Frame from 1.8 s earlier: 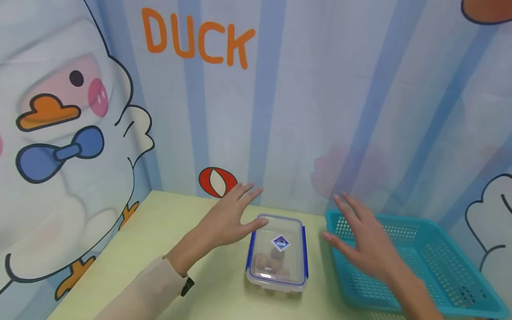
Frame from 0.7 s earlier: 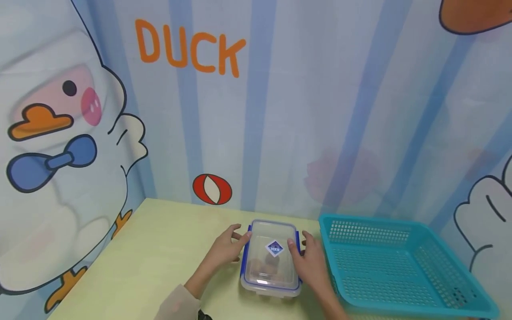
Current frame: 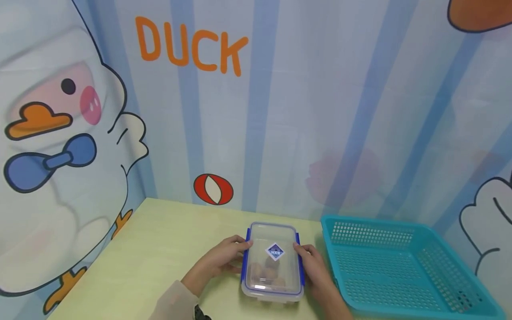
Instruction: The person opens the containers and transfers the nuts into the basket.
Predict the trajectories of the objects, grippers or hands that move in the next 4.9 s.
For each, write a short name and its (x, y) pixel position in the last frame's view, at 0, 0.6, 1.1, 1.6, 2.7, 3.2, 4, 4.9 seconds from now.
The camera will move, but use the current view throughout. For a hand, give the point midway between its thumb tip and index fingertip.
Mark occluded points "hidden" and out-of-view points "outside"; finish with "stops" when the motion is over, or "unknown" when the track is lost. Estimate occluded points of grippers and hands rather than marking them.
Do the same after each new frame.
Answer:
clear plastic lid with blue seal: (273, 259) (273, 259) (273, 259) (273, 257) (271, 258) (272, 256) (272, 254) (247, 234)
left hand: (252, 237) (252, 237) (252, 237) (251, 236) (243, 231) (250, 240) (249, 243) (226, 220)
right hand: (292, 238) (292, 236) (295, 237) (297, 237) (290, 239) (293, 245) (293, 244) (271, 229)

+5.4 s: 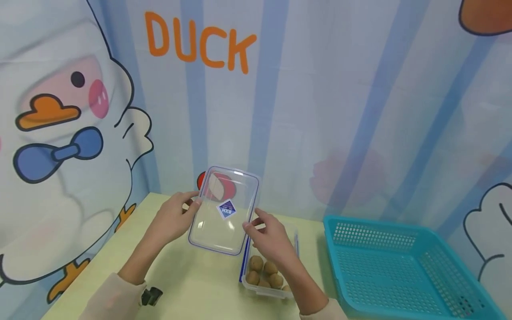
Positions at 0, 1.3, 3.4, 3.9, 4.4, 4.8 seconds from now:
clear plastic lid with blue seal: (225, 211) (189, 236) (186, 250) stops
left hand: (204, 195) (175, 215) (174, 231) (173, 231) (173, 231) (194, 217)
right hand: (250, 211) (220, 231) (217, 240) (217, 239) (210, 242) (232, 227)

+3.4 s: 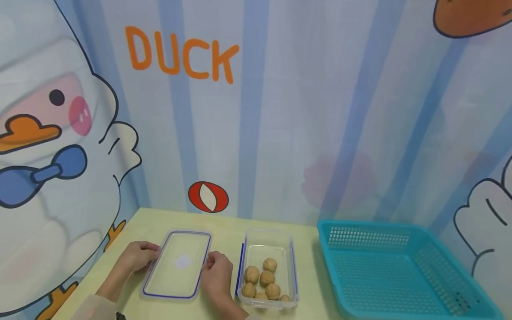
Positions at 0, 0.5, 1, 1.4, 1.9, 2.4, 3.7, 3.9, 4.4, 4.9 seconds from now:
walnut: (270, 265) (270, 265) (270, 265) (270, 265) (270, 265) (269, 264) (278, 255) (295, 253) (341, 239) (336, 248)
left hand: (166, 244) (165, 244) (165, 245) (186, 230) (232, 231) (247, 240) stops
right hand: (211, 251) (211, 251) (204, 254) (225, 238) (260, 238) (261, 249) (273, 250) (289, 248) (332, 233) (328, 241)

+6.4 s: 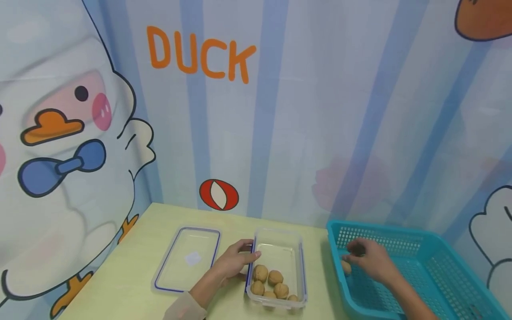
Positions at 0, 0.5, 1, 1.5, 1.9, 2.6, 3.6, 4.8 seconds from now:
walnut: (260, 273) (260, 273) (260, 273) (259, 272) (261, 269) (296, 249) (355, 250) (364, 273)
right hand: (335, 246) (301, 237) (260, 255) (256, 263) (258, 261) (291, 241) (345, 241) (346, 241)

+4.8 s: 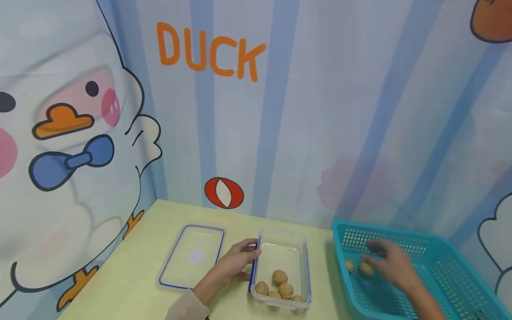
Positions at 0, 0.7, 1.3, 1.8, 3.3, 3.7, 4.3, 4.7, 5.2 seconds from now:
walnut: (279, 277) (279, 277) (278, 278) (279, 277) (360, 243) (362, 251) (360, 265) stops
right hand: (351, 242) (285, 247) (273, 262) (273, 266) (349, 233) (350, 240) (348, 235) (305, 241) (262, 263)

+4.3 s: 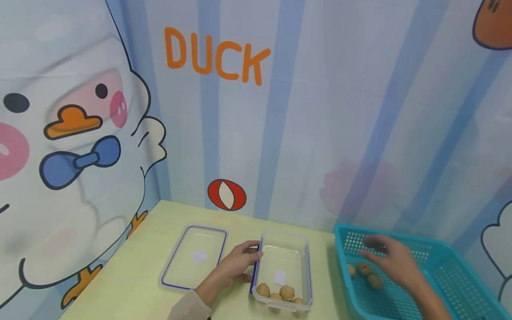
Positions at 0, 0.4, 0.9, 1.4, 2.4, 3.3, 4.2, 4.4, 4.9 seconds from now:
walnut: (263, 290) (263, 290) (263, 290) (262, 288) (276, 274) (338, 257) (363, 277) (362, 279) (357, 289)
right hand: (350, 239) (307, 243) (264, 264) (257, 276) (269, 264) (328, 246) (351, 264) (351, 265) (348, 257)

